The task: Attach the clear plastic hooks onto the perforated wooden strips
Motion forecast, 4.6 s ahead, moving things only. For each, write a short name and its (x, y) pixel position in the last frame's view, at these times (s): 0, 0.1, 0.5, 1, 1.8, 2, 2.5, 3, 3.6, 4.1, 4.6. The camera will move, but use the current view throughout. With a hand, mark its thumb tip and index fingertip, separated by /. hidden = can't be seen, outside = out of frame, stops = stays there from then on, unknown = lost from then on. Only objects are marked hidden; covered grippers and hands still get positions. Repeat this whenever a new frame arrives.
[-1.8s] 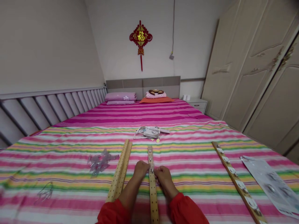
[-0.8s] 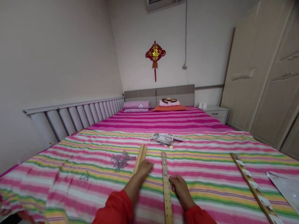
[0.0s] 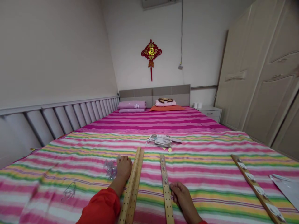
clear plastic adhesive hook: hidden hidden (117, 157) (112, 157) (148, 205) (158, 221) outside (169, 216) (168, 196) (168, 197) (168, 199)
left hand: (131, 162)/(132, 163) (130, 161)/(131, 162) (118, 155)/(119, 156) (111, 155)/(113, 155) (151, 198)/(150, 202) (161, 212)/(158, 218) outside (166, 211)/(164, 214) (163, 190)/(163, 193) (163, 189)/(162, 192) (163, 189)/(161, 191)
right hand: (170, 183)/(172, 188) (170, 183)/(172, 188) (171, 183)/(172, 188) (171, 184)/(173, 189) (167, 208)/(170, 209) outside outside (174, 223)/outside (173, 198)/(178, 207) stops

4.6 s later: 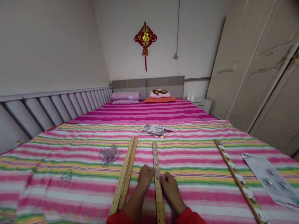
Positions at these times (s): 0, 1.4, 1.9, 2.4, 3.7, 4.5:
clear plastic adhesive hook: hidden hidden (113, 149) (114, 159) (159, 201) (159, 192)
left hand: (154, 170)/(152, 172) (119, 149)/(120, 150) (115, 148)/(115, 151) (115, 156)/(114, 153) (154, 192)/(154, 191) (157, 186)/(155, 184)
right hand: (161, 175)/(165, 181) (163, 177)/(167, 182) (162, 177)/(167, 182) (163, 177)/(168, 182) (165, 200)/(166, 210) unknown

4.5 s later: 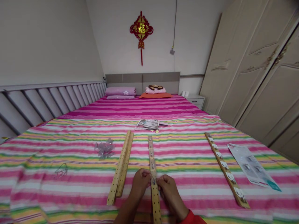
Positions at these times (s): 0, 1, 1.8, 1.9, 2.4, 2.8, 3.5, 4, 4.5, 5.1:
clear plastic adhesive hook: hidden hidden hidden hidden hidden (107, 157) (104, 161) (110, 162) (113, 168) (136, 184)
left hand: (152, 175)/(150, 174) (151, 173)/(148, 173) (146, 165)/(144, 172) (136, 163)/(135, 168) (108, 156)/(109, 156) (106, 154)/(102, 159) (101, 160)/(101, 160) (110, 156)/(109, 158) (107, 159)/(104, 163) (116, 163)/(118, 163)

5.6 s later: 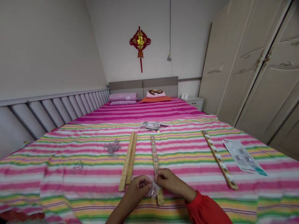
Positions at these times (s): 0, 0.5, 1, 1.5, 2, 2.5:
clear plastic adhesive hook: (153, 190) (158, 187) stops
left hand: (153, 185)/(152, 185) (156, 182)/(152, 185) (155, 181)/(154, 183) (156, 182)/(154, 184) (157, 177)/(153, 184) (157, 174)/(153, 185)
right hand: (156, 181)/(160, 182) (164, 182)/(168, 191) (163, 184)/(166, 189) (163, 184)/(166, 189) (162, 185)/(165, 195) (161, 186)/(165, 196)

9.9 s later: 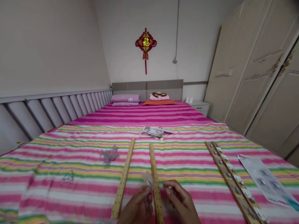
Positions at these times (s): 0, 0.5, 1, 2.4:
clear plastic adhesive hook: (149, 180) (158, 176) (160, 179) (155, 175)
left hand: (150, 188)/(147, 189) (161, 183)/(162, 185) (165, 188)/(162, 192) (153, 170)/(152, 174)
right hand: (167, 188)/(163, 185) (165, 183)/(162, 186) (167, 181)/(166, 188) (158, 178)/(155, 182)

